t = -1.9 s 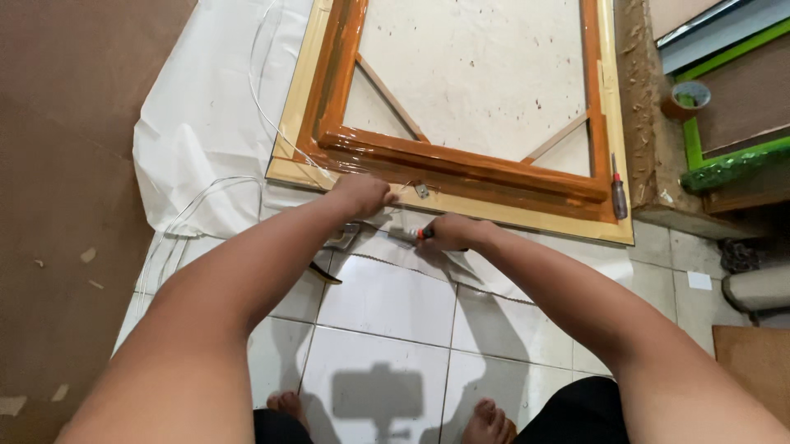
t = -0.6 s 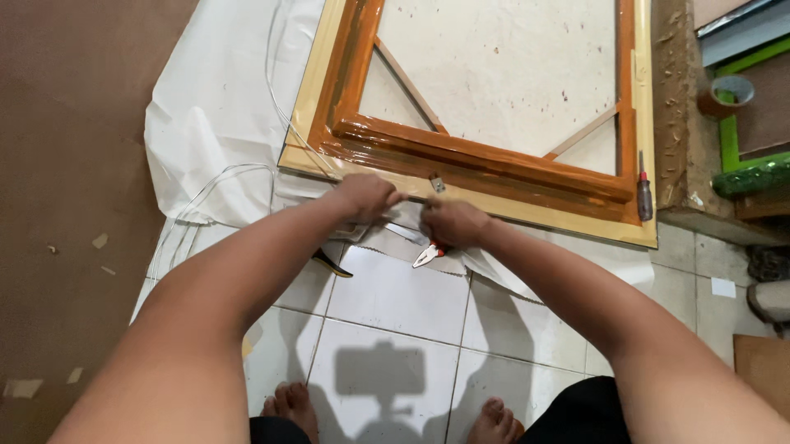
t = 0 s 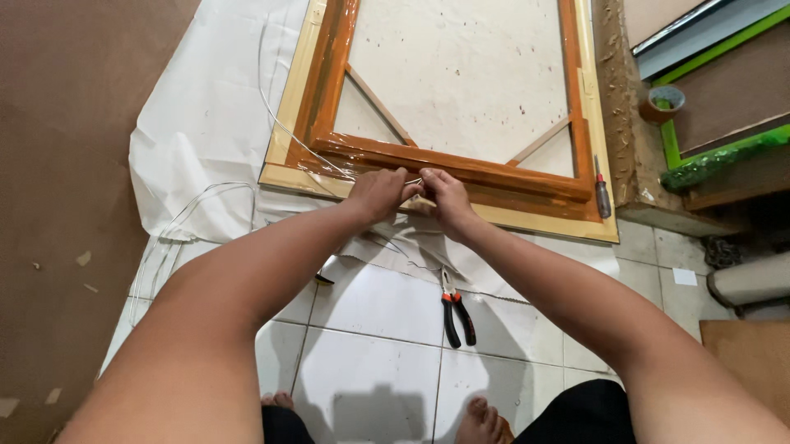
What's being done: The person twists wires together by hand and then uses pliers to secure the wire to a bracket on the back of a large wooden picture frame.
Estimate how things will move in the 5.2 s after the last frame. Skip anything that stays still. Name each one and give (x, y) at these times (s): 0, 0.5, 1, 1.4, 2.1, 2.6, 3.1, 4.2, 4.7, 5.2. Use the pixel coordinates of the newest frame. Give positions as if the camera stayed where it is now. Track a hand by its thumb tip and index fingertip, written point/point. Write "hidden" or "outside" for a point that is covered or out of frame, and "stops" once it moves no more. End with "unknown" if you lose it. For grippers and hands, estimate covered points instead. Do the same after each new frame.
doubled length of silver wire: (291, 136) (334, 143) (445, 131) (531, 121) (491, 157) (538, 157) (551, 162) (553, 175) (531, 157) (524, 172)
left hand: (427, 189)/(403, 189) (404, 191)/(375, 191) (449, 246)/(434, 227) (415, 200)/(446, 192) (415, 245)/(400, 234) (418, 225)/(402, 225) (431, 214)/(411, 212) (389, 198)/(405, 181) (399, 193)/(397, 187) (388, 188)/(389, 181)
right hand: (420, 172)/(414, 170) (474, 151)/(470, 155) (465, 72)/(426, 92) (536, 98)/(538, 115) (451, 147)/(458, 131) (443, 227)/(464, 235) (446, 212)/(445, 217) (451, 205)/(466, 218) (443, 194)/(452, 189) (438, 203)/(452, 207)

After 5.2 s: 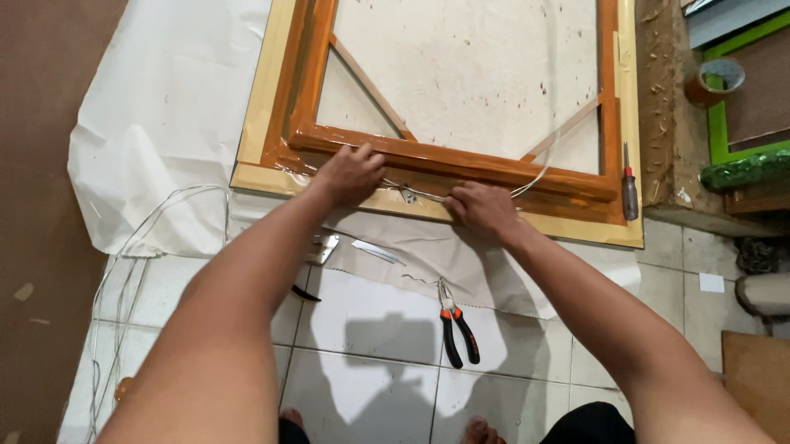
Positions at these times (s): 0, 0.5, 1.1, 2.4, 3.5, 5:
doubled length of silver wire: (543, 170) (517, 150) (522, 148) (504, 148) (358, 84) (458, 112)
left hand: (383, 184)/(384, 176) (359, 187)/(348, 177) (372, 188)/(355, 187) (350, 165)/(339, 164) (325, 194)/(317, 193) (438, 167)/(433, 163)
right hand: (441, 204)/(456, 207) (416, 188)/(427, 190) (431, 193)/(450, 203) (401, 189)/(428, 195) (395, 163)/(401, 180) (353, 148)/(355, 141)

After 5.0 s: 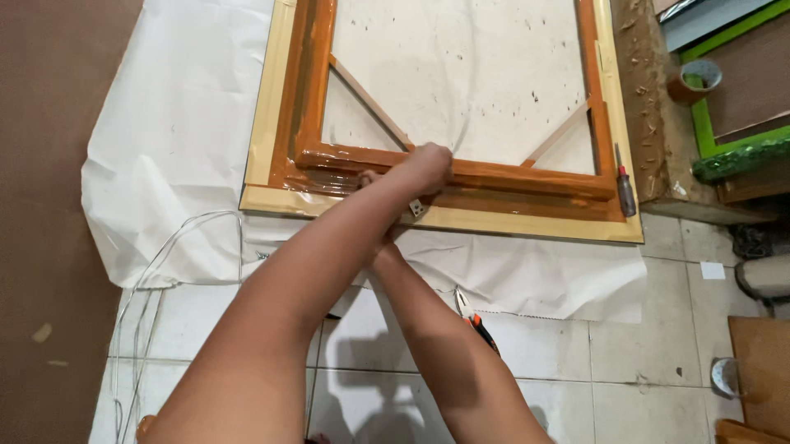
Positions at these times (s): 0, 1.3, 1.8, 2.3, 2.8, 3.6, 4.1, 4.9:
doubled length of silver wire: (463, 130) (485, 154) (469, 150) (489, 158) (487, 162) (466, 165) (461, 156) (352, 122)
left hand: (447, 183)/(440, 179) (452, 186)/(443, 191) (407, 201)/(394, 189) (392, 182)/(383, 179) (392, 185)/(383, 180) (380, 194)/(370, 185) (367, 188)/(355, 186) (380, 192)/(376, 197)
right hand: (364, 170)/(365, 163) (334, 162)/(334, 158) (419, 205)/(414, 200) (428, 195)/(433, 194) (415, 199)/(434, 204) (409, 202)/(419, 208) (448, 172)/(451, 183) (362, 162)/(361, 160)

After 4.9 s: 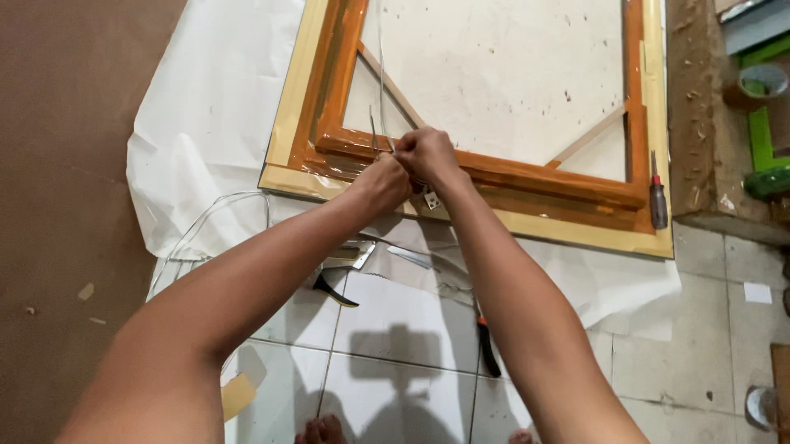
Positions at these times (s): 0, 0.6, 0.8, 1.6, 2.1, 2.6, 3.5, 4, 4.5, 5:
doubled length of silver wire: (383, 111) (426, 98) (442, 103) (423, 86) (370, 110) (373, 119) (429, 102) (399, 119) (422, 125) (403, 157)
left hand: (406, 183)/(401, 188) (432, 185)/(426, 180) (448, 197)/(438, 184) (449, 72)/(431, 100) (381, 112)/(311, 90) (384, 111)/(340, 101) (432, 113)/(443, 150) (420, 141)/(418, 165) (452, 204)/(434, 158) (436, 197)/(419, 184)
right hand: (390, 152)/(389, 150) (400, 212)/(419, 183) (419, 215)/(427, 205) (415, 216)/(433, 199) (402, 216)/(426, 207) (416, 187)/(422, 201) (494, 205)/(468, 221) (485, 133)/(470, 153) (453, 231)/(477, 234) (468, 328)/(486, 317)

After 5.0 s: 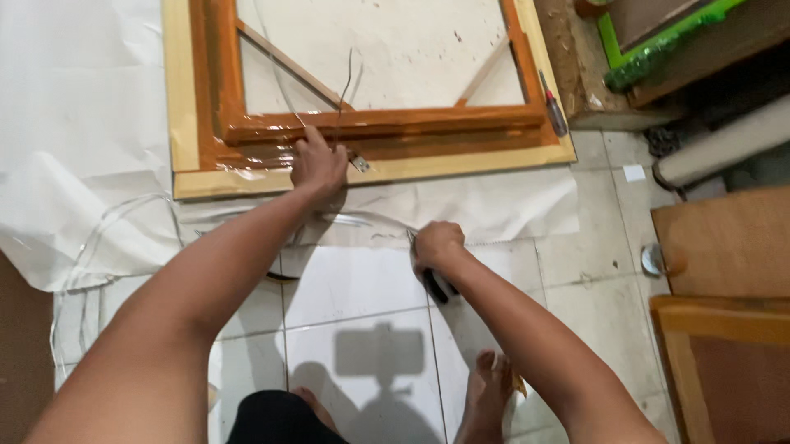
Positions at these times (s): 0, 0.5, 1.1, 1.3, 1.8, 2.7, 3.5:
pliers with black and orange handles: (430, 271) (384, 205) (357, 206) (352, 198) (353, 193) (341, 198) (344, 195)
left hand: (344, 150)/(325, 142) (355, 132)/(347, 156) (346, 123)/(349, 138) (359, 130)/(360, 147) (360, 124)/(365, 143) (354, 116)/(355, 141) (362, 128)/(360, 152)
right hand: (410, 269)/(424, 255) (388, 212)/(398, 229) (357, 184)/(363, 205) (353, 181)/(359, 199) (348, 183)/(356, 197) (345, 182)/(351, 199) (338, 173)/(345, 193)

